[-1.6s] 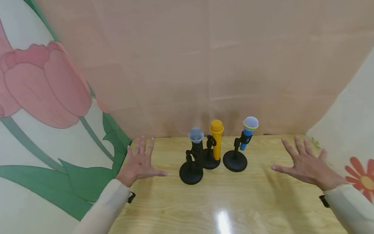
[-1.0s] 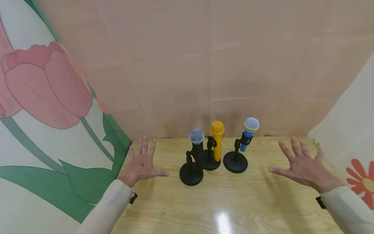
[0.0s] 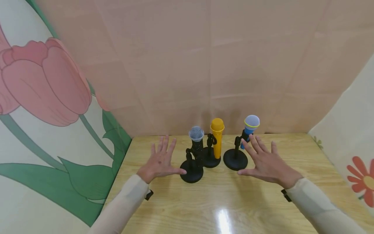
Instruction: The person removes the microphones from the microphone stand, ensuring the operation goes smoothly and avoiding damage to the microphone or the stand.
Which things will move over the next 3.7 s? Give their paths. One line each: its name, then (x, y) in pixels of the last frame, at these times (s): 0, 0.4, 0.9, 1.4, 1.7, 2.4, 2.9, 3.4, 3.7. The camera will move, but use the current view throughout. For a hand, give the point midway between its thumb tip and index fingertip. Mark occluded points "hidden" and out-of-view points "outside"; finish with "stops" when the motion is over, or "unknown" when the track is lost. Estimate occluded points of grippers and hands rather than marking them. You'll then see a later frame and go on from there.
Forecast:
left hand: (187, 155) (192, 152) (195, 149) (197, 149) stops
right hand: (247, 155) (240, 155) (232, 153) (223, 149) (218, 146) (208, 141) (205, 140) stops

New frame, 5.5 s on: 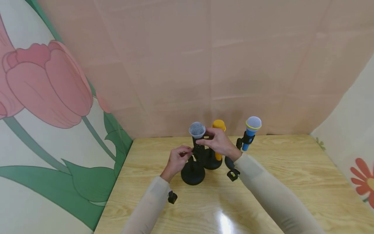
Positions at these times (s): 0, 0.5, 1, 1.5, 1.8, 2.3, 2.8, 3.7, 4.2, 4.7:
black microphone with silver head: (199, 145) (199, 144) (199, 142) (199, 140) (199, 140) (199, 138) (199, 137) (198, 135) (199, 132) (200, 132)
right hand: (203, 137) (204, 136) (204, 134) (204, 132) (203, 131) (204, 130) (204, 129) (203, 128) (204, 125) (204, 122)

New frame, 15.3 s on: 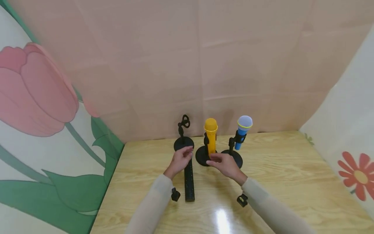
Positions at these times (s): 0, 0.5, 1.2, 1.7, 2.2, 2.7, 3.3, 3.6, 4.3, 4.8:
left hand: (200, 150) (204, 145) (211, 135) (214, 135) (214, 135) (213, 136) (212, 140) stops
right hand: (215, 159) (225, 152) (225, 138) (221, 134) (219, 136) (220, 136) (223, 134) (223, 133) (218, 133) (219, 132)

